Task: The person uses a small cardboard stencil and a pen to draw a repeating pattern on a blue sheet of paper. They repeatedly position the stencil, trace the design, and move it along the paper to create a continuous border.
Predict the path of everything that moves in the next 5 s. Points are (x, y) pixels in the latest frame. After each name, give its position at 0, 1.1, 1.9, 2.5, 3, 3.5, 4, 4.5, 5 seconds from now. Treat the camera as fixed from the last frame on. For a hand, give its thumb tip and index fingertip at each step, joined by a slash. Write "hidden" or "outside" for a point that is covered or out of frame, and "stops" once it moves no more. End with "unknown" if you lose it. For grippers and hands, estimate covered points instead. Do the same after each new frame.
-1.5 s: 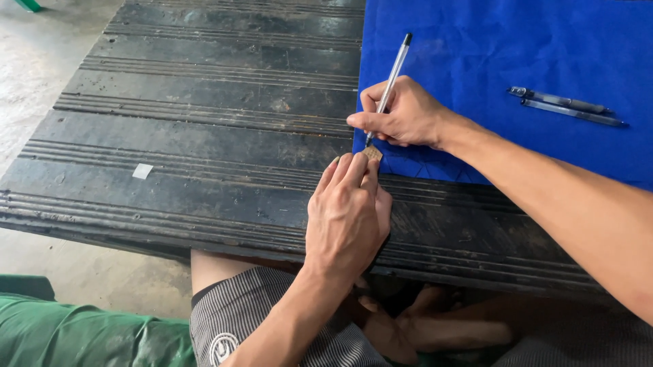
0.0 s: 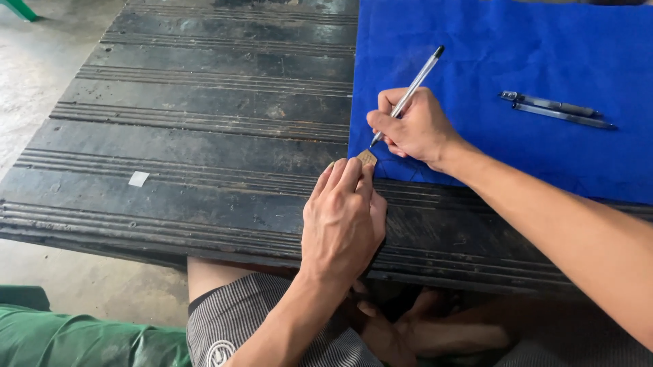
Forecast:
clear ballpoint pen with black end: (406, 98) (405, 102) (405, 103) (404, 102) (405, 102) (404, 104) (406, 104) (432, 123) (429, 135)
left hand: (369, 188)/(368, 168) (371, 187)/(372, 163) (371, 185)/(371, 164) (371, 186)/(373, 163) (371, 186)/(373, 163) (369, 187)/(371, 165) (371, 186)/(373, 163) (373, 183)/(373, 163) (369, 169)/(370, 170)
right hand: (367, 120)/(381, 131) (359, 122)/(381, 136) (363, 125)/(380, 136) (367, 125)/(385, 139) (367, 125)/(385, 138) (363, 122)/(383, 136) (361, 122)/(378, 138) (384, 111)/(387, 117) (381, 158)/(392, 133)

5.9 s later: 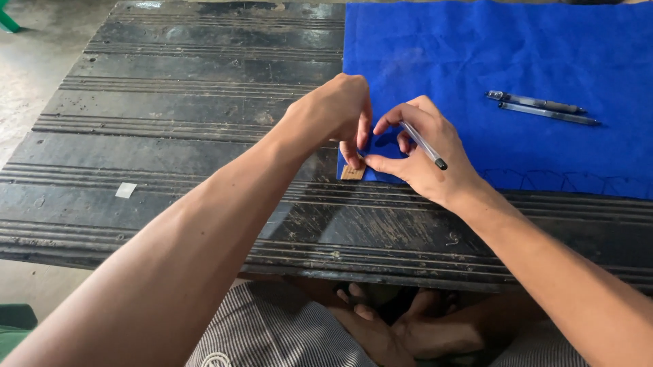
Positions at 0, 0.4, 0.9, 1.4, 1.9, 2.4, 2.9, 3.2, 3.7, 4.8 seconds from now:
clear ballpoint pen with black end: (415, 136) (416, 139) (405, 142) (365, 91) (298, 114) (286, 114) (288, 124) (284, 125) (293, 130) (301, 134)
left hand: (349, 178)/(362, 150) (344, 171)/(355, 150) (376, 148)/(386, 132) (367, 102)/(375, 92) (308, 123)/(292, 93) (309, 112)/(297, 112) (311, 117)/(315, 127) (310, 120)/(313, 125) (324, 137)/(319, 139) (339, 152)/(330, 147)
right hand: (368, 159)/(382, 133) (363, 155)/(376, 127) (357, 163)/(369, 131) (358, 161)/(379, 92) (350, 158)/(352, 150) (346, 167)/(358, 163) (347, 169)/(356, 166) (353, 182)/(360, 170) (353, 174)/(358, 170) (354, 167)/(363, 172)

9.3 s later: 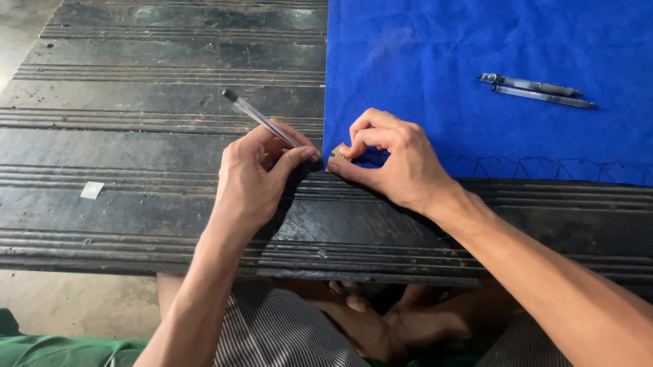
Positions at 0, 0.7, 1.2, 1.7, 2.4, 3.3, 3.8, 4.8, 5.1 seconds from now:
clear ballpoint pen with black end: (272, 127) (277, 126) (281, 125) (286, 116) (288, 119) (288, 120) (284, 118) (292, 113) (290, 112)
left hand: (319, 148)/(313, 144) (323, 152)/(317, 145) (323, 153)/(318, 147) (328, 134)/(322, 131) stops

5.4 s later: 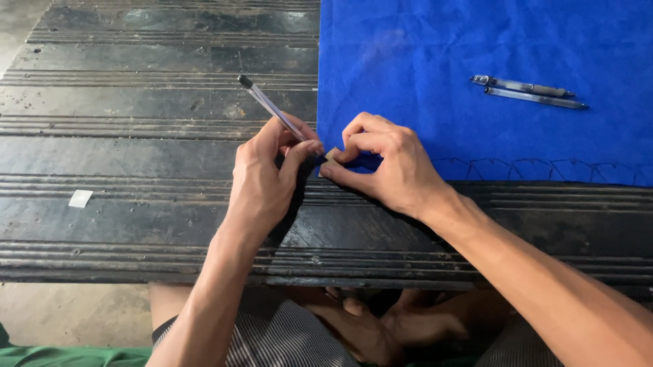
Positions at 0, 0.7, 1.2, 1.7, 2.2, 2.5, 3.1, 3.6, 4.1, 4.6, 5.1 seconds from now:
clear ballpoint pen with black end: (282, 117) (235, 112) (251, 104) (356, 118) (433, 112) (424, 103) (397, 112) (437, 125) (405, 123) (378, 117) (374, 120)
small brown cardboard stencil: (332, 161) (344, 147) (361, 135) (360, 133) (359, 132) (301, 108) (317, 134) (267, 114) (285, 127) hidden hidden
left hand: (321, 140)/(317, 141) (283, 122)/(276, 124) (285, 118)/(283, 121) (354, 150)/(336, 162) (372, 146)/(371, 110) (309, 111)/(302, 85) (327, 139)/(323, 118) (277, 119)/(279, 111) (301, 129)/(296, 121) (290, 112)/(294, 112) (292, 111)/(304, 121)
right hand: (325, 162)/(344, 167) (349, 138)/(356, 138) (350, 148)/(353, 122) (348, 142)/(335, 98) (417, 89)/(407, 107) (403, 93)/(398, 80) (382, 110)/(421, 49) (421, 88)/(408, 121) (353, 147)/(347, 131) (334, 156)/(326, 147) (334, 158)/(328, 150)

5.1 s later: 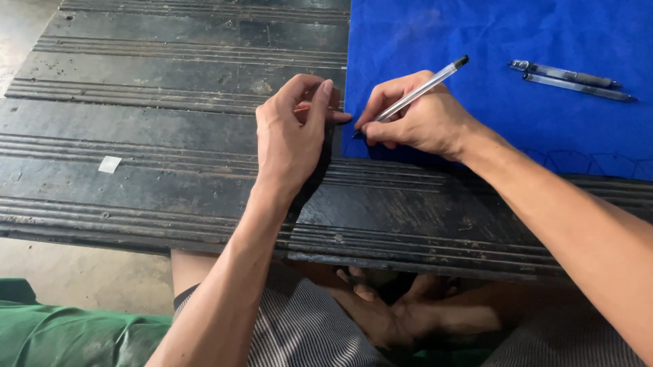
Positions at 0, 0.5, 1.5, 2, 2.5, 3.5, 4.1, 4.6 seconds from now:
left hand: (328, 83)/(338, 95) (328, 84)/(329, 105) (331, 84)/(340, 98) (322, 85)/(330, 102) stops

